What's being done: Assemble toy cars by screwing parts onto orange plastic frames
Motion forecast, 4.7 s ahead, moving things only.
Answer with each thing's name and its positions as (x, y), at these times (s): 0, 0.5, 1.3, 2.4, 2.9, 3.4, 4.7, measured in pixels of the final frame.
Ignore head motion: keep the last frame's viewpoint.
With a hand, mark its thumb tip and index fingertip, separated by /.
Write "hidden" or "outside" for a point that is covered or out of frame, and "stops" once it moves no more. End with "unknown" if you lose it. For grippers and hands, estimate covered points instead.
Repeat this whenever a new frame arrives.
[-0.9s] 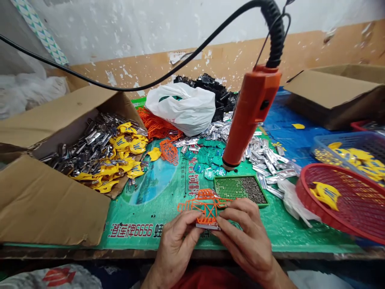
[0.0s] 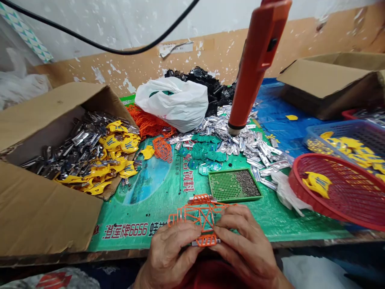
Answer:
orange plastic toy car frame: (202, 219) (207, 221) (201, 226) (192, 232) (192, 206) (196, 200) (196, 201)
red electric screwdriver: (257, 64) (257, 64) (257, 64) (257, 64) (250, 66) (266, 143) (267, 155)
left hand: (201, 243)/(205, 237) (200, 247)/(202, 244) (192, 242)/(204, 242) (198, 248)/(203, 265) (190, 212)/(198, 219) (197, 200)/(198, 213) (196, 202)/(200, 212)
right hand: (216, 241)/(211, 233) (223, 240)/(216, 239) (215, 245)/(208, 246) (195, 252)/(195, 245) (211, 116)/(221, 93) (226, 169)/(232, 171) (227, 175)/(237, 150)

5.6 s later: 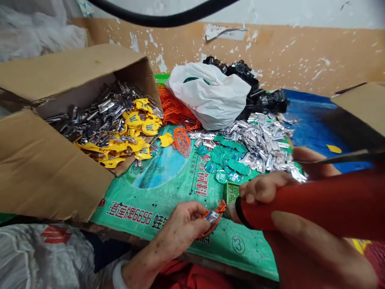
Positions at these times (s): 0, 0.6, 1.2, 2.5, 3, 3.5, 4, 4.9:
orange plastic toy car frame: (212, 218) (207, 220) (208, 221) (205, 212) (212, 209) (213, 208) (213, 202) (211, 199)
red electric screwdriver: (322, 202) (304, 204) (297, 204) (368, 200) (331, 201) (322, 199) (326, 202) (315, 197)
left hand: (218, 223)/(213, 224) (213, 223)/(210, 224) (211, 223)/(210, 223) (209, 215)/(211, 211) (209, 215)/(212, 203) (211, 215)/(215, 207) (202, 208)/(202, 209) (207, 210)/(214, 204)
right hand: (281, 210)/(300, 152) (246, 212)/(268, 156) (234, 217)/(255, 161) (290, 201)/(313, 161) (272, 206)/(283, 176) (270, 205)/(285, 173) (257, 209)/(264, 201) (288, 205)/(316, 142)

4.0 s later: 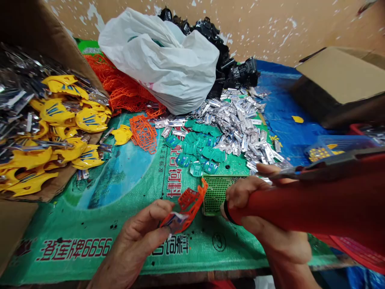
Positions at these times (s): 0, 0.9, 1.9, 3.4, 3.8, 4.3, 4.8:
orange plastic toy car frame: (184, 211) (181, 209) (172, 216) (171, 220) (176, 216) (172, 214) (164, 231)
left hand: (170, 224)/(170, 225) (176, 226)/(186, 212) (177, 224)/(179, 221) (173, 224)/(178, 227) (171, 221)/(175, 218) (163, 221)/(164, 224) (151, 238)/(152, 239)

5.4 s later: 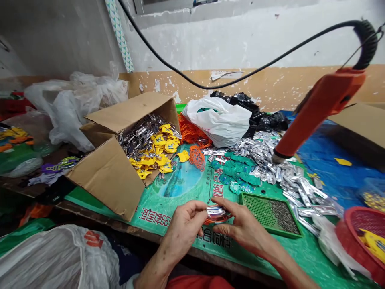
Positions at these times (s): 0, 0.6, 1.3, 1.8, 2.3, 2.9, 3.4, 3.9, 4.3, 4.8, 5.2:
orange plastic toy car frame: (215, 214) (216, 219) (218, 223) (220, 224) (227, 218) (225, 213) (226, 216) (226, 217) (228, 220) (210, 205) (192, 207)
red electric screwdriver: (316, 112) (316, 112) (316, 112) (316, 112) (316, 112) (285, 145) (274, 163) (275, 164) (279, 164) (285, 137) (293, 136)
left hand: (208, 211)/(212, 211) (213, 218)/(217, 219) (214, 220)/(215, 208) (214, 217)/(215, 211) (220, 218)/(222, 214) (222, 216)/(225, 208) (224, 216)/(227, 210) (224, 216)/(227, 211) (224, 218)/(229, 219) (199, 214)/(206, 198) (183, 198)/(179, 186)
right hand: (216, 228)/(209, 201) (214, 229)/(213, 208) (221, 230)/(213, 211) (220, 236)/(213, 210) unknown

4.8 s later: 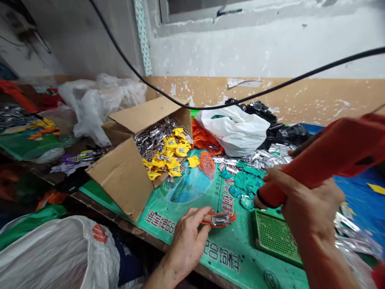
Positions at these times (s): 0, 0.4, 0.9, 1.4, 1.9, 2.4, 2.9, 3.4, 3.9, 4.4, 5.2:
orange plastic toy car frame: (219, 218) (200, 217) (187, 218) (213, 222) (227, 221) (227, 222) (236, 235) (248, 250) (248, 253) (249, 253) (225, 261)
red electric screwdriver: (319, 159) (333, 160) stops
yellow toy car hood: (193, 161) (193, 161) (187, 170) (203, 190) (231, 223) (231, 226) (246, 232) (258, 242) (257, 243) (257, 244) (232, 225)
left hand: (207, 226)/(216, 209) (192, 206)/(188, 193) (182, 200)/(177, 193) (222, 221)/(222, 201) (235, 232)/(234, 213) (228, 232)/(235, 216) (229, 241)/(241, 233) (237, 258)/(261, 239) (237, 262)/(260, 243) (236, 262)/(264, 246) (231, 222)/(233, 231)
right hand: (269, 171)/(279, 164) (210, 166)/(208, 161) (191, 174)/(191, 170) (224, 216)/(217, 220) (233, 226)/(235, 211) (231, 242)/(230, 213) (250, 257)/(249, 215) (269, 279)/(259, 219) (268, 276)/(255, 223) (267, 277)/(251, 224) (233, 229)/(224, 208)

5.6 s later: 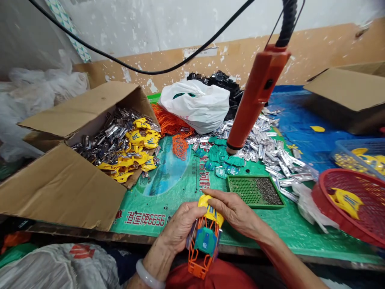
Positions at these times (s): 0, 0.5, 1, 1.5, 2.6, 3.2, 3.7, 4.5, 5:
orange plastic toy car frame: (204, 241) (215, 243) (217, 234) (218, 233) (224, 233) (223, 234) (222, 233) (225, 238) (223, 239)
red electric screwdriver: (256, 98) (256, 98) (277, 74) (291, 82) (332, 151) (336, 150) (337, 154) (347, 145) (304, 156)
yellow toy car hood: (211, 209) (221, 210) (221, 206) (222, 206) (227, 205) (227, 206) (226, 206) (228, 210) (226, 209)
left hand: (210, 209)/(210, 214) (223, 213)/(227, 218) (225, 207)/(227, 215) (227, 206)/(231, 214) (232, 205)/(234, 216) (232, 207)/(235, 217) (231, 205)/(233, 215) (234, 208)/(236, 220) (231, 208)/(234, 219)
right hand: (209, 203)/(199, 192) (227, 205)/(223, 178) (251, 103)/(265, 79) (247, 125)/(258, 117) (268, 165)/(277, 163) (270, 164)/(280, 170) (269, 167)/(278, 166) (285, 157)/(302, 145) (253, 169)/(263, 142)

